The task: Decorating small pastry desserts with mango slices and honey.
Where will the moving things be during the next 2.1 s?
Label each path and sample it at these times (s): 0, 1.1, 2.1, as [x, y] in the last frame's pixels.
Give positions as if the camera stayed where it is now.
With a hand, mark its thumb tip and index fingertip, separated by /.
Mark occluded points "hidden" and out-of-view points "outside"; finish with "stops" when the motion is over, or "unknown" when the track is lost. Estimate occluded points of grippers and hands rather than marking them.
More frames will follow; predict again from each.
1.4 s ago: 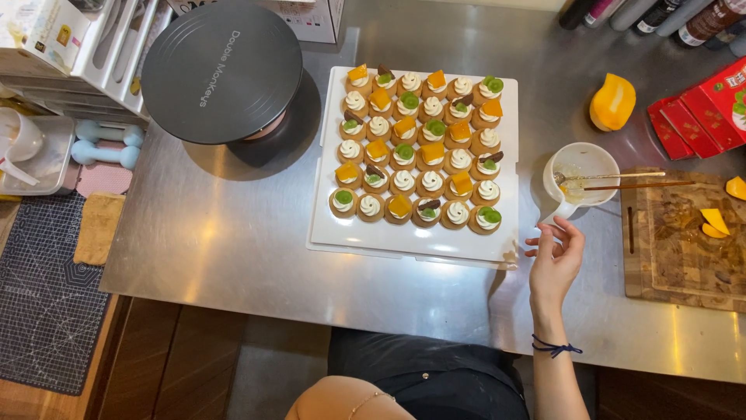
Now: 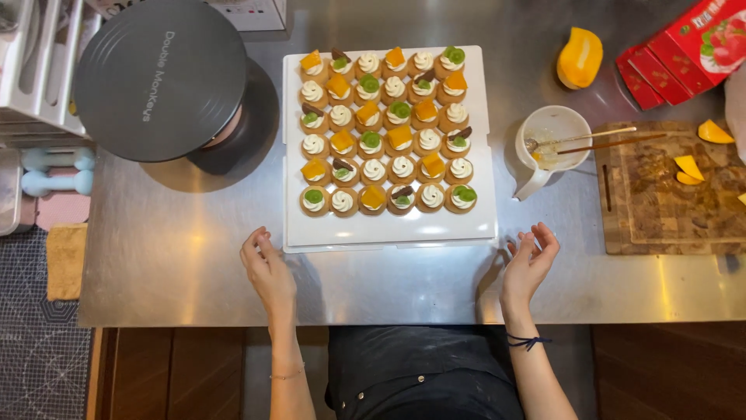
left hand: [261, 238]/[264, 230] [652, 245]/[643, 227] [631, 227]/[616, 209]
right hand: [530, 237]/[539, 227] outside outside

